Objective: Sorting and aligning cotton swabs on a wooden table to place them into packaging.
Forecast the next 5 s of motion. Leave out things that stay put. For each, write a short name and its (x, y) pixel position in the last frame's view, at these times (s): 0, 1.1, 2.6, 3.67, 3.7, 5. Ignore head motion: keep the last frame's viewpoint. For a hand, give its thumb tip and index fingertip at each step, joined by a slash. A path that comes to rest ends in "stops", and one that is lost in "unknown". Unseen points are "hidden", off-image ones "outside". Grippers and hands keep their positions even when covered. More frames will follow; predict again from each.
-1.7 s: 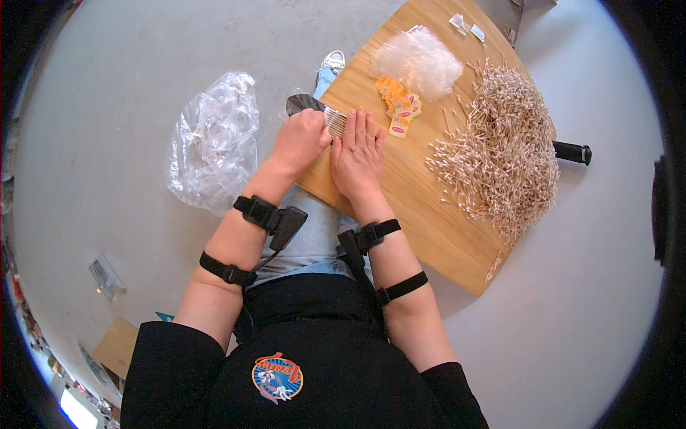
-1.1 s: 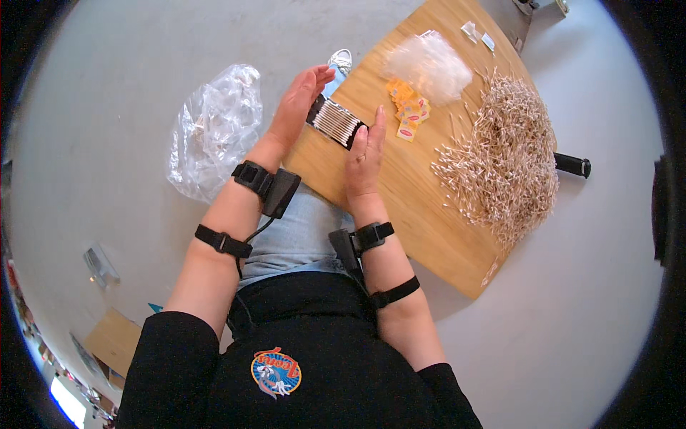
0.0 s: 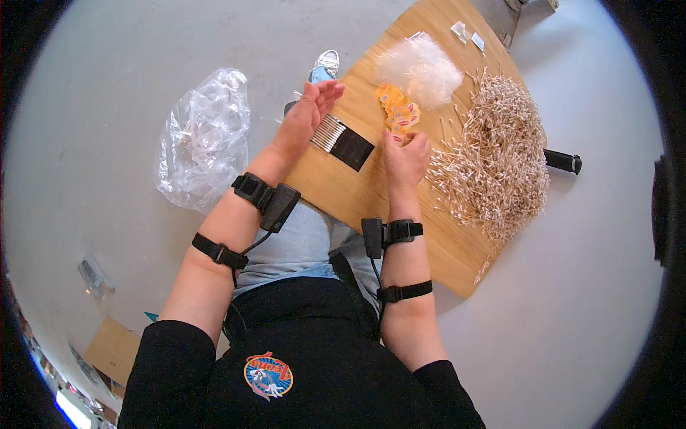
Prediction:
yellow paper label: (398, 136) (367, 143) (328, 130) hidden hidden (332, 132)
left hand: (306, 80)/(339, 81) (301, 75)/(332, 78) (302, 75)/(334, 77) (334, 135)/(346, 106) (329, 137)/(341, 106) (385, 187)/(384, 182)
right hand: (388, 133)/(411, 135) (379, 135)/(380, 135) (341, 120)/(344, 119) (415, 214)/(421, 209) (418, 215)/(426, 209) (429, 209)/(433, 208)

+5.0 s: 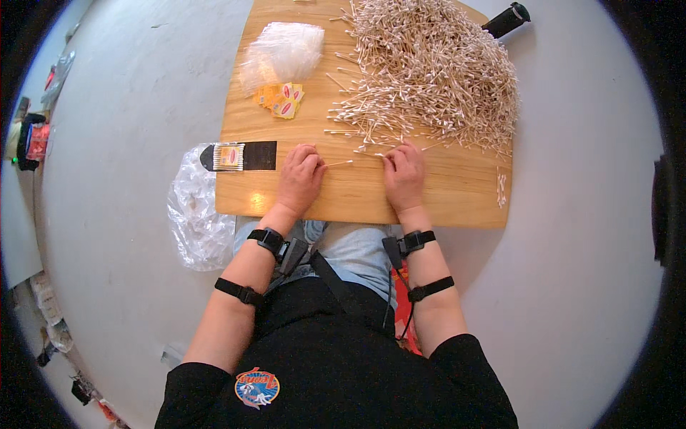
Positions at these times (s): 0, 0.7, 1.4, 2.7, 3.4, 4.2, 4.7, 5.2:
small bunch of cotton swabs: hidden (357, 164) (343, 168) stops
left hand: (325, 167)/(319, 163) (334, 172)/(338, 151) (329, 173)/(334, 165) (333, 171)/(332, 165) (330, 168)/(327, 164) (334, 157)/(331, 151) (328, 161)/(323, 158) (329, 152)/(326, 150)
right hand: (387, 159)/(390, 157) (381, 163)/(385, 155) (358, 162)/(361, 160) (358, 163)/(364, 163) (351, 164)/(355, 163) (384, 184)/(386, 182) (386, 184)/(389, 182) (387, 176)/(391, 175)

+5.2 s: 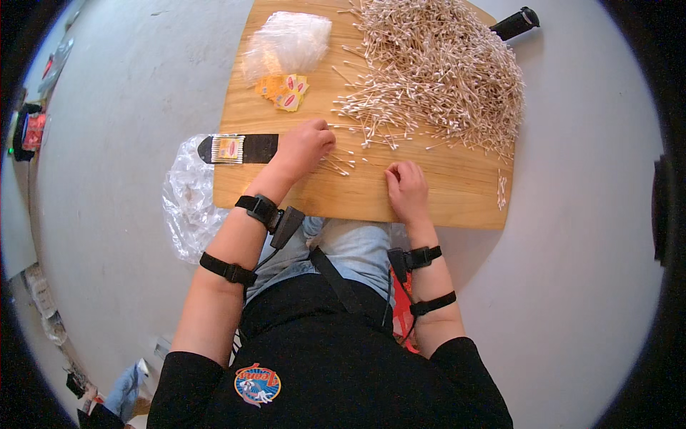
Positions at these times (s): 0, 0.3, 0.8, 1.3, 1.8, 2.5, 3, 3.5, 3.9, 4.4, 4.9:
left hand: (329, 147)/(326, 144) (329, 156)/(327, 154) (320, 162)/(320, 148) (322, 161)/(323, 152) (321, 160)/(322, 153) (327, 169)/(322, 159) (327, 172)/(323, 160) (337, 175)/(336, 144) (334, 175)/(334, 145) (337, 174)/(329, 136) (337, 174)/(333, 151)
right hand: (387, 173)/(391, 172) (368, 159)/(373, 159) (346, 168)/(351, 164) (345, 169)/(350, 164) (345, 165)/(349, 162) (355, 156)/(360, 153) (353, 166)/(357, 160) (354, 166)/(358, 163) (359, 157)/(362, 155) (364, 162)/(362, 157) (358, 159)/(352, 151)

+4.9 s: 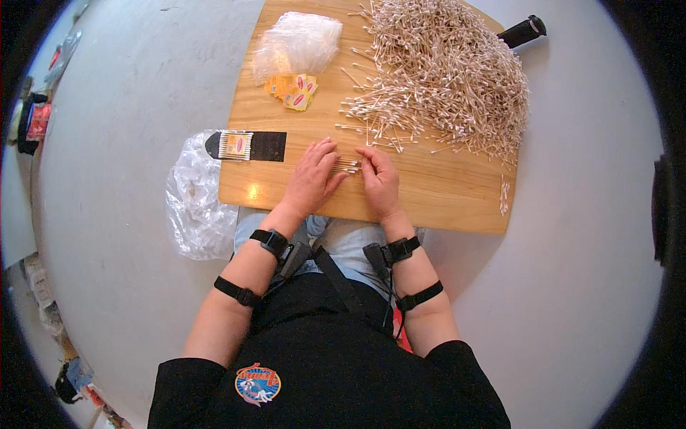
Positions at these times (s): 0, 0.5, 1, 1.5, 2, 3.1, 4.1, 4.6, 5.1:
left hand: (343, 174)/(339, 151) (312, 145)/(323, 127) (329, 177)/(329, 140) (334, 177)/(333, 155) (334, 170)/(332, 143) (326, 164)/(326, 148) (320, 158)/(321, 137) (332, 170)/(331, 140) (326, 164)/(322, 149)
right hand: (364, 160)/(358, 152) (354, 150)/(341, 142) (372, 155)/(366, 151) (358, 141)/(368, 138) (358, 154)/(360, 147) (360, 161)/(365, 159) (368, 162)/(374, 158) (362, 159)/(362, 152) (395, 154)/(399, 152)

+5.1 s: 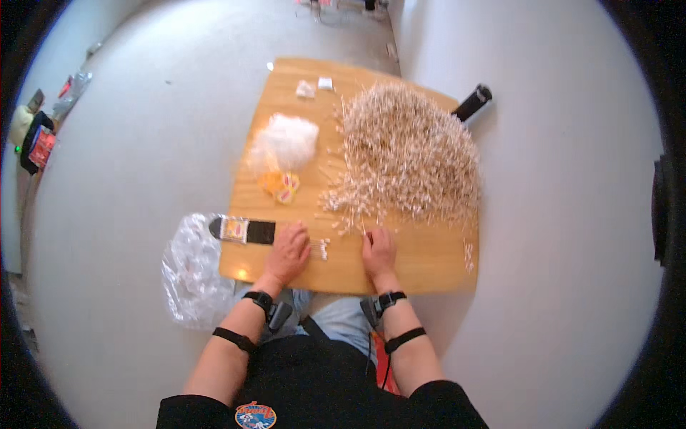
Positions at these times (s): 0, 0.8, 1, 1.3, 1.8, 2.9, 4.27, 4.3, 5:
right hand: (367, 235)/(370, 234) (364, 233)/(367, 231) (361, 236)/(365, 235) (360, 237)/(364, 236) (361, 236)/(365, 235) (369, 239)/(376, 236) (366, 245)/(366, 242) (365, 246)/(365, 244) (335, 238)/(333, 233)

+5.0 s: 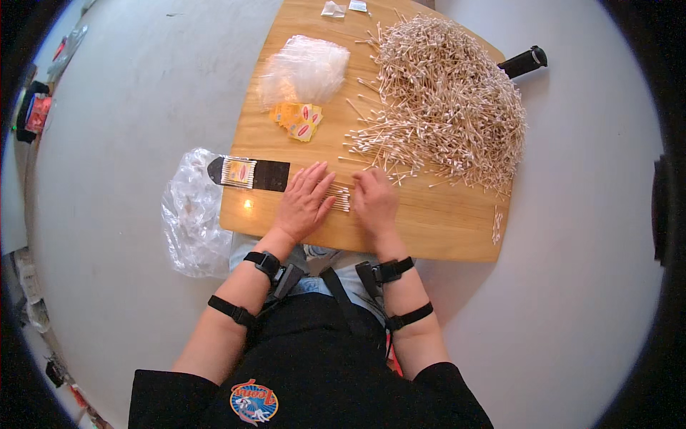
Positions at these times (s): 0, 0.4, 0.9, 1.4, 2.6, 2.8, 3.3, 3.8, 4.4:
left hand: (331, 197)/(331, 172) (331, 198)/(327, 181) (321, 191)/(321, 170) (305, 172)/(310, 155) (337, 185)/(331, 157) (334, 181)/(330, 156) (329, 171)/(328, 151) (334, 190)/(331, 164) (339, 189)/(340, 161)
right hand: (360, 186)/(358, 180) (398, 187)/(396, 181) (352, 180)/(354, 181) (367, 184)/(360, 177) (346, 185)/(346, 168) (349, 181)/(347, 165) (347, 175)/(343, 161) (374, 161)/(364, 155) (373, 199)/(364, 200)

